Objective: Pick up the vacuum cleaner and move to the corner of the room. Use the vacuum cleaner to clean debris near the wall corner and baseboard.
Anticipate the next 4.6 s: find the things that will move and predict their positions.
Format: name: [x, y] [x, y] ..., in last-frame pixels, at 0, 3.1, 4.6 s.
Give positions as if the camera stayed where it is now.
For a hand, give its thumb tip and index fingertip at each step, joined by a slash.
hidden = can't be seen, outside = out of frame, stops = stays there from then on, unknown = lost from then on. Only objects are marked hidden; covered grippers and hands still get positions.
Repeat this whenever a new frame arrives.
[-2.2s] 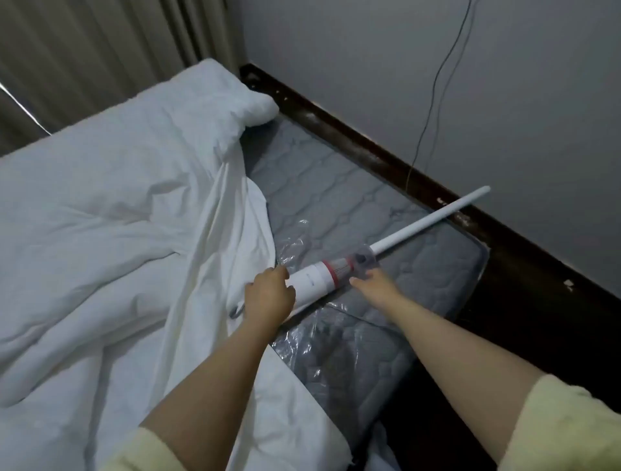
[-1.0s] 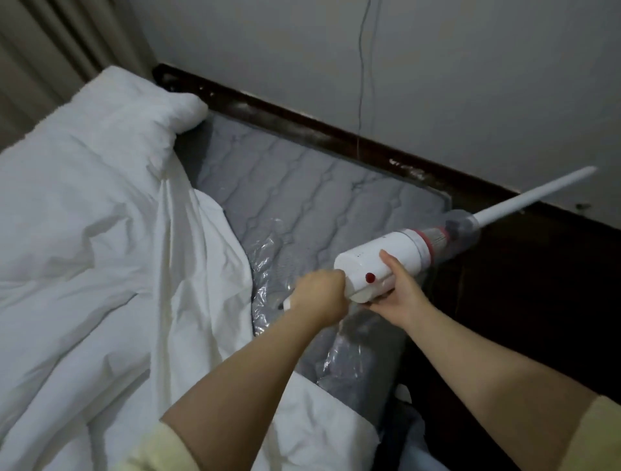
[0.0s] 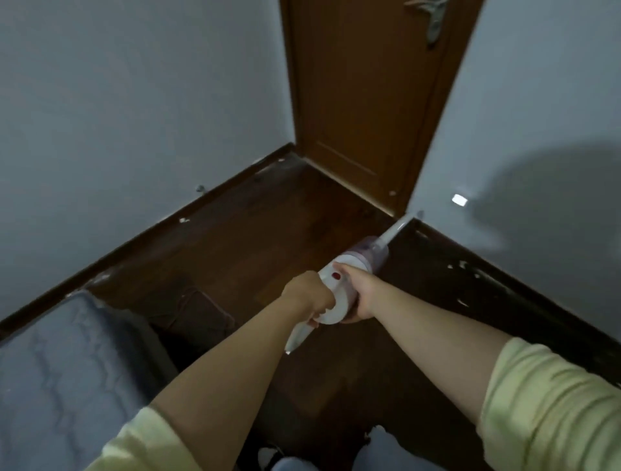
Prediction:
white stick vacuum cleaner: [351, 265] outside outside
right hand: [332, 264]/[326, 281] outside outside

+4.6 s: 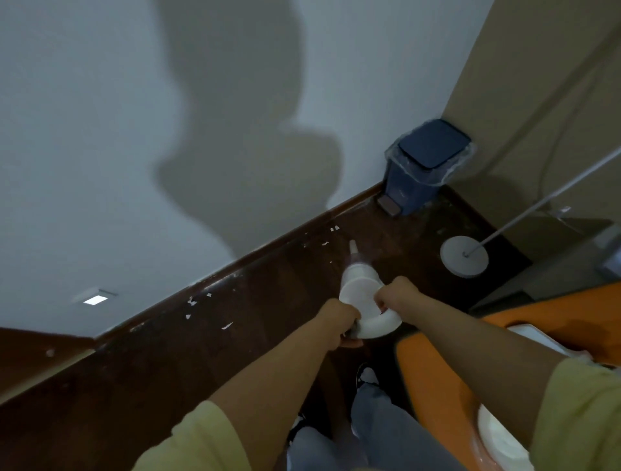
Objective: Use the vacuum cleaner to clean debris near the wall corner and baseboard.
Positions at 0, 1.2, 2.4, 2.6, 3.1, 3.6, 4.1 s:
white stick vacuum cleaner: [359, 277] [360, 231] [350, 266] [340, 279] [324, 305] [328, 334] [290, 338]
left hand: [360, 316]/[349, 308] [357, 265]/[350, 263] [354, 308]/[342, 303] [342, 324]/[331, 320] [321, 360]/[316, 352] [320, 388]/[317, 378] [289, 397]/[287, 381]
right hand: [379, 306]/[384, 300] [377, 249]/[383, 245] [370, 284]/[374, 278] [359, 296]/[366, 290] [344, 327]/[351, 318] [349, 361]/[357, 350] [312, 352]/[321, 337]

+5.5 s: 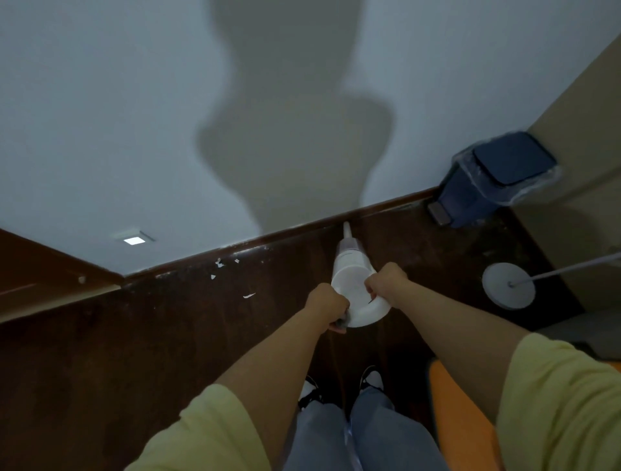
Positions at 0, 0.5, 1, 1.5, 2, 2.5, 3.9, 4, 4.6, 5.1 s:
white stick vacuum cleaner: [352, 264] [324, 270] [304, 273] [366, 257] [449, 215] [469, 202] [456, 206] [454, 206] [444, 213] [435, 218]
left hand: [345, 312]/[338, 302] [315, 317]/[307, 308] [293, 320]/[288, 311] [356, 299]/[347, 293] [438, 245]/[425, 241] [459, 228]/[446, 225] [444, 234]/[431, 228] [441, 235]/[429, 230] [432, 242]/[421, 236] [424, 247]/[412, 240]
right hand: [370, 284]/[378, 277] [342, 289]/[350, 281] [324, 293]/[333, 283] [382, 277]/[389, 270] [462, 233]/[468, 230] [480, 220]/[485, 220] [467, 225]/[472, 224] [465, 226]/[470, 225] [456, 232]/[462, 229] [446, 239]/[452, 235]

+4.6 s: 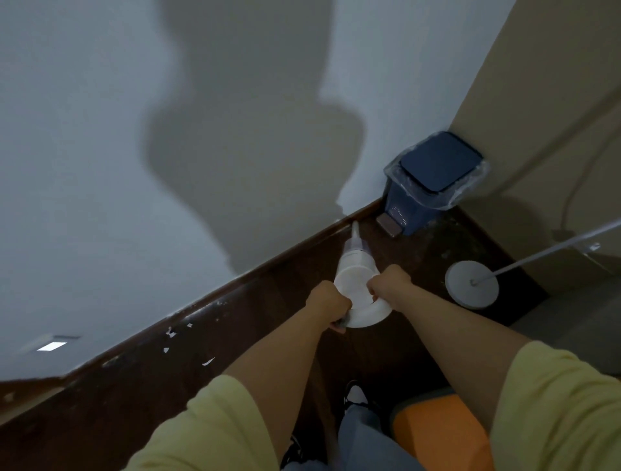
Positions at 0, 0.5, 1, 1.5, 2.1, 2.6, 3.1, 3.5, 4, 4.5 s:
white stick vacuum cleaner: [356, 265] [346, 274] [338, 281] [326, 289] [310, 299] [295, 308] [271, 321] [253, 334] [242, 342] [307, 311]
left hand: [346, 306]/[338, 295] [337, 315]/[327, 305] [328, 325]/[320, 313] [315, 335]/[307, 325] [298, 348]/[292, 335] [283, 357]/[276, 343] [256, 373]/[252, 360] [236, 389]/[232, 373] [228, 398]/[223, 377] [291, 360]/[284, 343]
right hand: [372, 285]/[382, 276] [362, 297]/[372, 286] [353, 302]/[362, 292] [343, 310]/[353, 299] [328, 321]/[339, 308] [313, 329]/[324, 316] [290, 344]/[302, 329] [272, 358]/[286, 341] [262, 365]/[276, 348] [323, 331]/[335, 321]

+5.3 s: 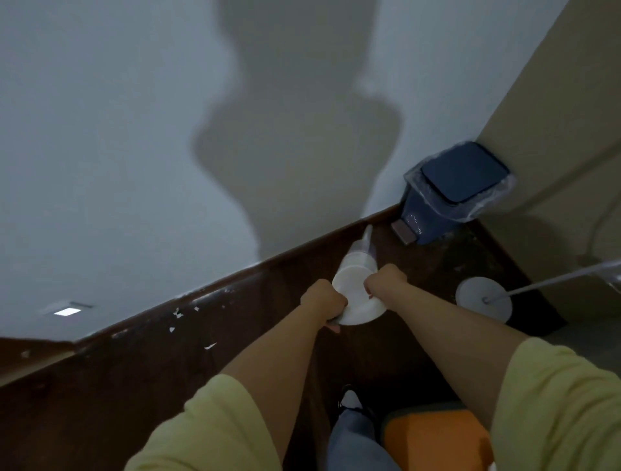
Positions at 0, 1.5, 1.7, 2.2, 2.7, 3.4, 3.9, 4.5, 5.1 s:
white stick vacuum cleaner: [358, 265] [197, 375] [179, 392] [160, 395] [122, 418] [128, 427] [135, 425] [117, 433] [97, 447]
left hand: [341, 302]/[331, 297] [178, 440]/[179, 427] [159, 462]/[163, 445] [134, 461]/[140, 447] outside outside outside outside outside
right hand: [370, 285]/[382, 277] [218, 392]/[236, 373] [200, 409]/[220, 387] [179, 410]/[200, 388] [143, 436]/[166, 413] [154, 444]/[176, 420] [161, 442]/[184, 418] [141, 450]/[166, 423] [120, 466]/[148, 433]

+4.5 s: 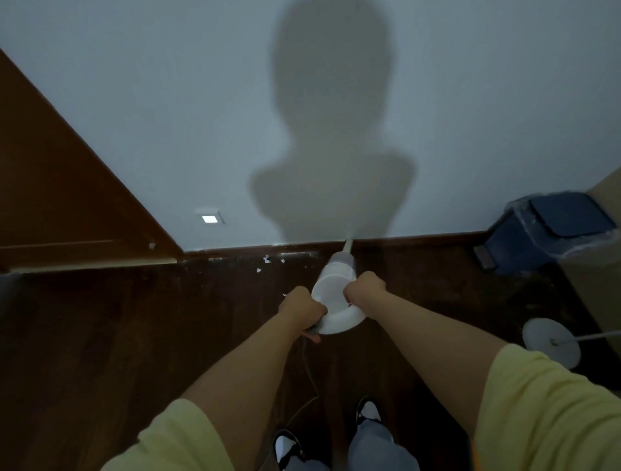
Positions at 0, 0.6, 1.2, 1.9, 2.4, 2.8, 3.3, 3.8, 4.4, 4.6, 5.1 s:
white stick vacuum cleaner: [336, 273] [323, 276] [309, 278] [286, 281] [269, 286] [261, 286] [248, 288] [216, 297] [195, 302] [188, 304] [195, 306]
left hand: [322, 312]/[313, 307] [309, 316]/[300, 310] [296, 320]/[287, 313] [272, 323]/[265, 317] [253, 329]/[248, 324] [247, 331]/[241, 325] [232, 332]/[227, 326] [200, 341]/[196, 335] [180, 349]/[177, 340] [174, 351]/[171, 343] [180, 353]/[176, 342]
right hand: [350, 290]/[358, 284] [335, 294]/[346, 285] [322, 294]/[334, 285] [301, 296]/[313, 288] [282, 300]/[295, 291] [278, 301]/[290, 292] [262, 303]/[276, 291] [231, 313]/[247, 301] [212, 317]/[226, 307] [205, 318]/[220, 307] [212, 322]/[227, 310]

